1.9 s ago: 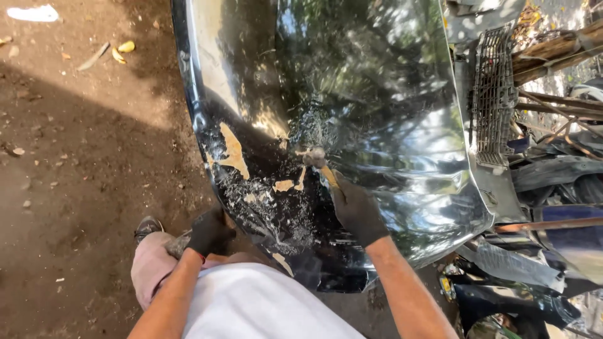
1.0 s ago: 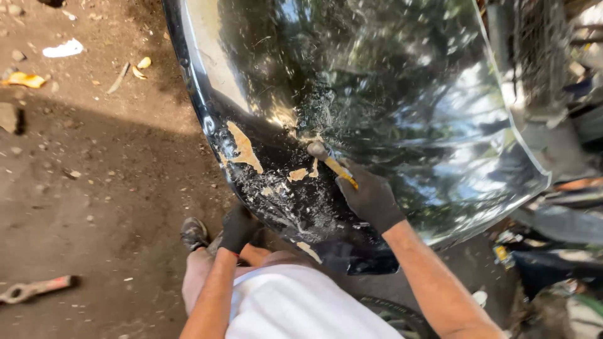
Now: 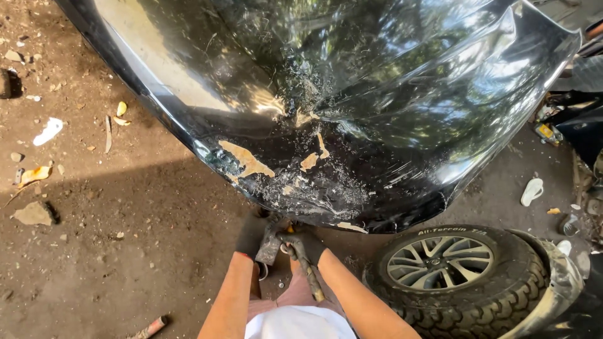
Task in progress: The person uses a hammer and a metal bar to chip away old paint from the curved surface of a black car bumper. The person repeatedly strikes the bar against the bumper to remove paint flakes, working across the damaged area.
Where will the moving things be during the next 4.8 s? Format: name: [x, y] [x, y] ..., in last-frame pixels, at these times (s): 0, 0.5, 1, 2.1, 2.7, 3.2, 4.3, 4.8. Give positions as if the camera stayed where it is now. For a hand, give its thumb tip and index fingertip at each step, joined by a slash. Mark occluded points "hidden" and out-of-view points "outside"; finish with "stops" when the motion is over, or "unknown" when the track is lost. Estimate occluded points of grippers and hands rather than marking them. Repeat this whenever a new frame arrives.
hammer with yellow handle: [296, 247] [290, 244] [285, 243] [337, 170] [340, 156] [343, 160] [339, 150] [344, 162]
flat rusty metal bar: [269, 245] [266, 226] [256, 228] [254, 221] [253, 220] [255, 225] [261, 227] [255, 231]
left hand: [278, 214]/[278, 209] [239, 235]/[246, 230] [234, 233]/[241, 231] [255, 239]/[241, 238] [251, 239]/[235, 237] [250, 239]/[238, 237] [261, 243]/[244, 231] [252, 247]/[242, 239]
right hand: [279, 238]/[287, 246] [270, 227]/[278, 239] [264, 226]/[270, 239] [331, 174]/[336, 167] [335, 161]/[347, 159] [340, 168]/[347, 165] [336, 158]/[350, 163] [342, 172]/[357, 175]

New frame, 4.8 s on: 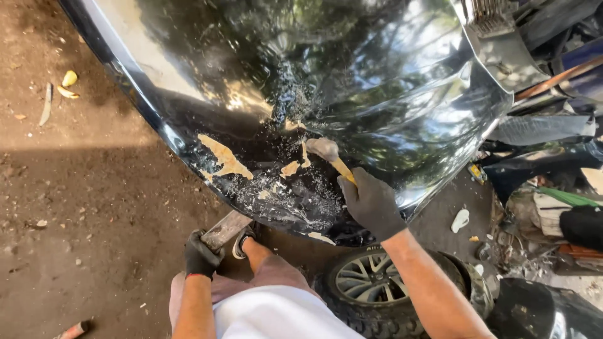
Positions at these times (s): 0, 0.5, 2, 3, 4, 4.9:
hammer with yellow handle: [343, 169] [343, 171] [342, 157] [346, 179] [348, 187] [309, 300]
flat rusty metal bar: [226, 229] [228, 230] [220, 235] [223, 230] [245, 235] [253, 259]
left hand: [222, 246]/[211, 236] [227, 246]/[212, 237] [223, 241]/[209, 228] [203, 227]/[205, 234] [257, 239]/[243, 227] [265, 251]/[266, 240]
right hand: [340, 179]/[353, 184] [341, 180]/[352, 184] [348, 171]/[352, 152] [345, 187]/[346, 172] [348, 196]/[347, 200] [301, 305]/[305, 301]

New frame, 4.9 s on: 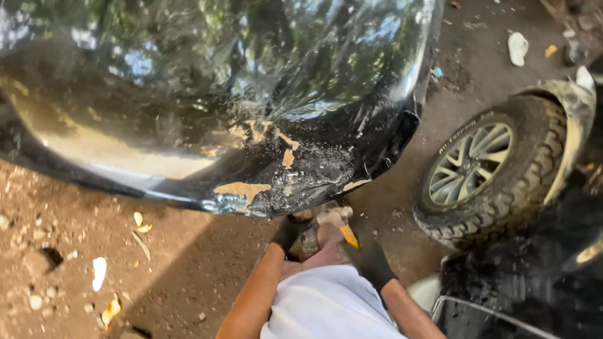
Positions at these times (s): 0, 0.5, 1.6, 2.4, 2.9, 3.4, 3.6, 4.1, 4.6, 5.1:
hammer with yellow handle: [349, 235] [315, 246] [267, 266] [278, 264] [261, 199] [258, 190] [259, 180] [265, 170] [262, 167] [263, 237]
flat rusty metal bar: [309, 232] [297, 236] [248, 251] [253, 247] [257, 245] [254, 250] [252, 246] [250, 245] [248, 244] [253, 257]
left hand: [313, 220]/[309, 213] [298, 217]/[300, 211] [255, 227]/[257, 220] [260, 223]/[260, 224] [262, 219]/[268, 217] [260, 216]/[270, 211] [260, 215]/[270, 210] [257, 213]/[268, 208] [258, 211]/[268, 207] [262, 231]/[268, 222]
right hand: [343, 242]/[347, 237] [309, 251]/[307, 257] [256, 266]/[260, 267] [274, 275]/[274, 276] [263, 204]/[257, 204] [259, 197]/[257, 201] [261, 190]/[260, 198] [269, 180]/[266, 188] [263, 177]/[259, 187] [252, 241]/[256, 235]

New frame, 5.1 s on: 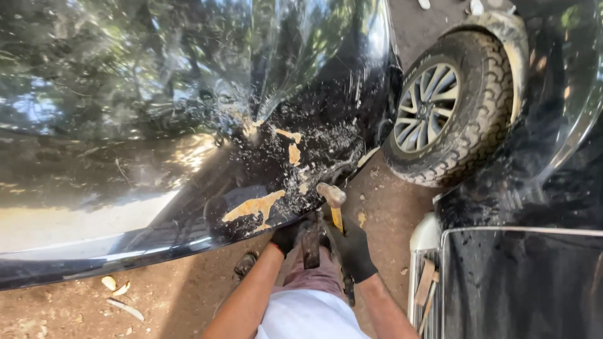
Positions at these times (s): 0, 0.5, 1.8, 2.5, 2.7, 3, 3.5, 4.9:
hammer with yellow handle: [336, 218] [334, 229] [347, 142] [357, 153] [354, 153] [389, 209] [359, 241] [342, 238]
flat rusty metal bar: [310, 243] [304, 243] [321, 225] [317, 221] [320, 228] [329, 232] [336, 241] [331, 235]
left hand: [310, 216]/[311, 205] [301, 221]/[302, 217] [317, 211]/[319, 207] [334, 208]/[336, 205] [337, 209]/[339, 207] [336, 217]/[337, 216] [329, 226]/[334, 222] [327, 212]/[331, 196]
right hand: [328, 225]/[327, 218] [326, 237]/[324, 234] [358, 144]/[349, 144] [358, 153]/[350, 164] [355, 160]/[353, 172] [373, 214]/[372, 216] [350, 244]/[347, 245] [332, 240]/[332, 243]

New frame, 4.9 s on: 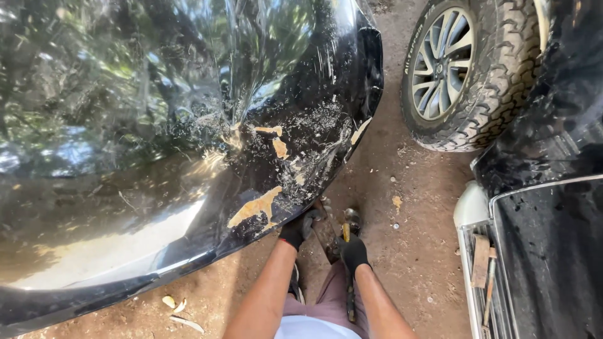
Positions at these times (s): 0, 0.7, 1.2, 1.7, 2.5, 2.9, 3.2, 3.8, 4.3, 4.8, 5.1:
hammer with yellow handle: [347, 234] [370, 211] [314, 157] [316, 158] [322, 144] [313, 147] [308, 160] [356, 224] [352, 209] [348, 207] [350, 203]
flat rusty metal bar: [326, 234] [326, 229] [329, 224] [327, 226] [326, 223] [324, 222] [323, 218] [335, 227] [330, 210] stops
left hand: [318, 211]/[320, 194] [321, 205]/[323, 195] [322, 193]/[323, 184] [310, 191]/[315, 182] [318, 190]/[325, 184] [312, 181]/[317, 172] [317, 181]/[320, 171] [328, 200]/[329, 197] [319, 194]/[322, 180] [321, 199]/[322, 191] [327, 199]/[330, 188]
right hand: [337, 237]/[338, 240] [356, 214]/[355, 210] [322, 162]/[315, 158] [319, 160]/[313, 156] [324, 147]/[317, 147] [320, 155]/[316, 155] [312, 159]/[309, 161] [345, 226]/[345, 220] [339, 215]/[339, 209] [336, 211]/[338, 206] [339, 208]/[339, 204]

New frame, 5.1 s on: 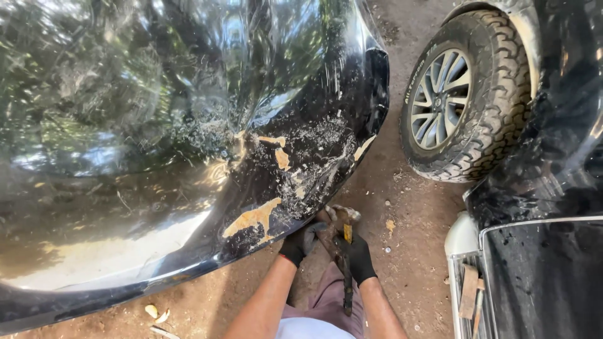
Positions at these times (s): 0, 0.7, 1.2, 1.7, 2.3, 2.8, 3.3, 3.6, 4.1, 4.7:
hammer with yellow handle: [348, 234] [362, 238] [324, 196] [299, 164] [291, 170] [345, 229] [343, 214] [312, 206] [313, 202] [281, 194]
flat rusty metal bar: [329, 241] [340, 237] [334, 245] [334, 245] [322, 242] [319, 250] [325, 247] [320, 237] [322, 241] [312, 240]
left hand: [325, 229]/[328, 217] [330, 228]/[330, 219] [331, 227]/[331, 222] [325, 218]/[324, 210] [313, 215]/[317, 210] [307, 230]/[315, 228] [328, 251]/[335, 259] [325, 242]/[325, 238] [333, 241]/[327, 240] [311, 236]/[308, 229]
right hand: [336, 239]/[336, 234] [354, 242]/[352, 235] [323, 201]/[319, 191] [303, 173]/[301, 163] [291, 172]/[292, 159] [334, 230]/[333, 229] [334, 226]/[332, 224] [315, 214]/[310, 200] [313, 205]/[309, 190] [284, 200]/[277, 184]

